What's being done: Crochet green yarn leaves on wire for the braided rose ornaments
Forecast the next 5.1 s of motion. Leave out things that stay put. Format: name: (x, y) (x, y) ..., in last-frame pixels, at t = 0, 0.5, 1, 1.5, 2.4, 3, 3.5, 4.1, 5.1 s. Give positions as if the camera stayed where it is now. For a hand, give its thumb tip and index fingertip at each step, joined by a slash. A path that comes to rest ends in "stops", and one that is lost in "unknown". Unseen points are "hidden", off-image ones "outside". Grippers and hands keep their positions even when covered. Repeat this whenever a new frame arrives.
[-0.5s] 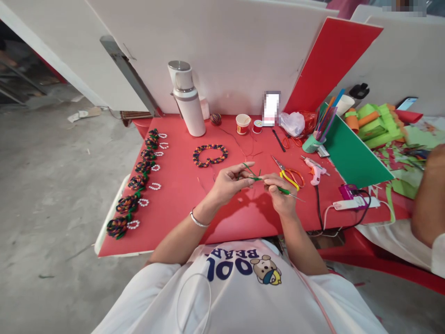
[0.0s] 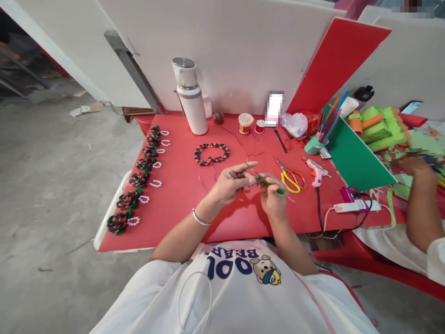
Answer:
green-handled crochet hook: (274, 188) (284, 179) (288, 179) (276, 192) (284, 196) (281, 190) (278, 198) (272, 199) (283, 200)
right hand: (271, 187)/(263, 182) (276, 179)/(268, 181) (278, 177)/(271, 182) (263, 187)/(256, 185) (267, 193)/(259, 193) (277, 184)/(269, 186) (267, 191)/(261, 186) (261, 192)/(258, 184) (264, 199)/(261, 190)

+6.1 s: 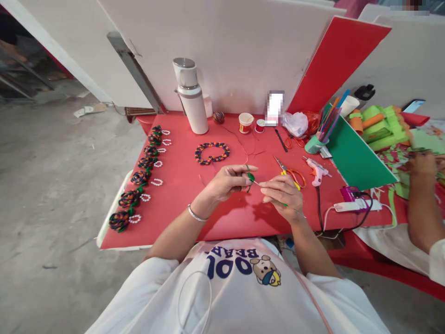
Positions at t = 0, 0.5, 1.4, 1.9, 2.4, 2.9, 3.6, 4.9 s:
green-handled crochet hook: (280, 199) (285, 202) (290, 192) (284, 190) (279, 193) (277, 183) (287, 177) (266, 194)
left hand: (253, 183)/(257, 170) (252, 185)/(260, 175) (252, 183)/(258, 173) (257, 183)/(261, 174) (257, 177)/(257, 166) (256, 176)/(258, 167) (254, 176)/(256, 167) (255, 168)/(252, 162)
right hand: (261, 198)/(259, 192) (265, 201)/(262, 194) (274, 187)/(267, 186) (270, 186)/(265, 183) (266, 187)/(262, 180) (273, 182)/(263, 177) (278, 176)/(270, 179) (256, 185)/(251, 180)

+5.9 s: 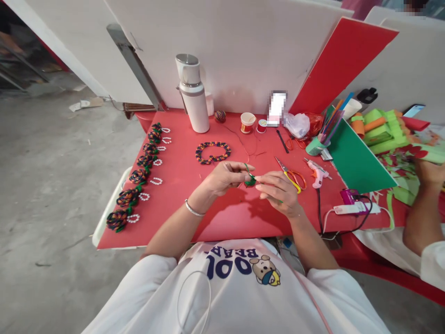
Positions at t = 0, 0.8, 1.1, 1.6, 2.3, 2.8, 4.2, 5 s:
green-handled crochet hook: (276, 198) (285, 185) (285, 194) (273, 201) (289, 200) (295, 199) (291, 199) (276, 199)
green yarn crocheted leaf piece: (250, 180) (257, 179) (257, 181) (263, 180) (254, 181) (254, 182) (252, 181) (258, 177)
left hand: (253, 179)/(254, 171) (260, 181)/(261, 173) (263, 179)/(261, 170) (266, 179)/(264, 167) (257, 183)/(261, 170) (256, 185)/(262, 174) (253, 183)/(260, 171) (266, 181)/(263, 162)
right hand: (259, 194)/(255, 189) (281, 183)/(269, 183) (274, 189)/(265, 184) (263, 193)/(261, 183) (270, 199)/(265, 190) (277, 198)/(271, 190) (270, 198)/(267, 190) (264, 190)/(263, 182)

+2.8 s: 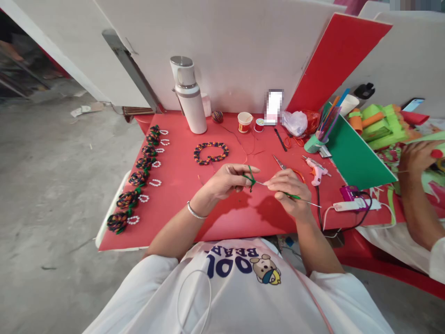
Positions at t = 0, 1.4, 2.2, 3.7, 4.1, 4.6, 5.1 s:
green-handled crochet hook: (291, 196) (287, 197) (273, 197) (267, 196) (276, 195) (285, 185) (269, 201)
left hand: (252, 184)/(259, 172) (249, 182)/(256, 169) (262, 179)/(259, 161) (256, 174)/(255, 163) (250, 179)/(253, 168) (256, 183)/(261, 171) (263, 178)/(260, 164)
right hand: (273, 195)/(267, 188) (267, 196)/(263, 188) (261, 188)/(259, 180) (255, 189)/(252, 182) (259, 193)/(252, 186) (283, 184)/(271, 183) (259, 190)/(258, 181)

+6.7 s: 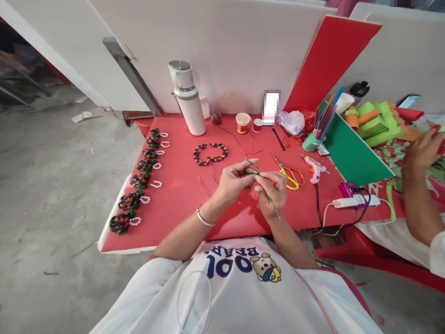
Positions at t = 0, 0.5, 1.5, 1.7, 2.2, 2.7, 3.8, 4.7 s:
green-handled crochet hook: (268, 197) (281, 194) (277, 194) (278, 184) (281, 178) (278, 182) (281, 177) (265, 197)
green yarn crocheted leaf piece: (254, 174) (246, 182) (259, 179) (250, 182) (244, 183) stops
left hand: (260, 176)/(259, 161) (249, 181)/(254, 169) (263, 181)/(262, 167) (255, 178)/(257, 171) (248, 174)/(251, 170) (247, 174)/(249, 167) (248, 175)/(250, 169) (252, 171)/(248, 168)
right hand: (258, 188)/(255, 179) (262, 194)/(259, 187) (266, 188)/(262, 179) (273, 183)/(263, 178) (269, 178)/(261, 179) (263, 180)/(256, 181) (274, 172)/(266, 175) (249, 190)/(245, 184)

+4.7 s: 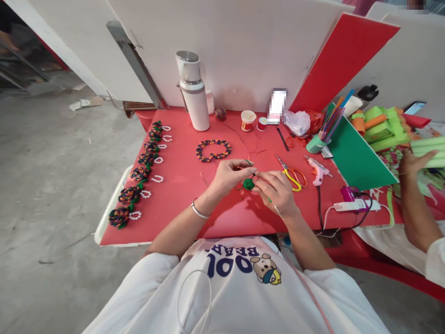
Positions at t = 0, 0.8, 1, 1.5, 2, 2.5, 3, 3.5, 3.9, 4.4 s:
green-handled crochet hook: (270, 198) (274, 196) (280, 189) (281, 177) (275, 193) (283, 193) (293, 187) (268, 195) (286, 193) (290, 181)
left hand: (257, 171)/(253, 168) (258, 175)/(258, 168) (251, 176)/(253, 169) (258, 176)/(260, 169) (263, 174)/(260, 163) (257, 175)/(258, 167) (253, 178)/(257, 171) (262, 177)/(263, 162) (253, 178)/(258, 167) (251, 178)/(257, 169)
right hand: (253, 189)/(249, 183) (257, 187)/(254, 181) (263, 186)/(257, 182) (280, 173)/(269, 176) (264, 186)/(261, 178) (267, 191)/(265, 181) (278, 187)/(270, 182) (258, 186)/(256, 179) (268, 191)/(263, 183) (278, 184)/(269, 181)

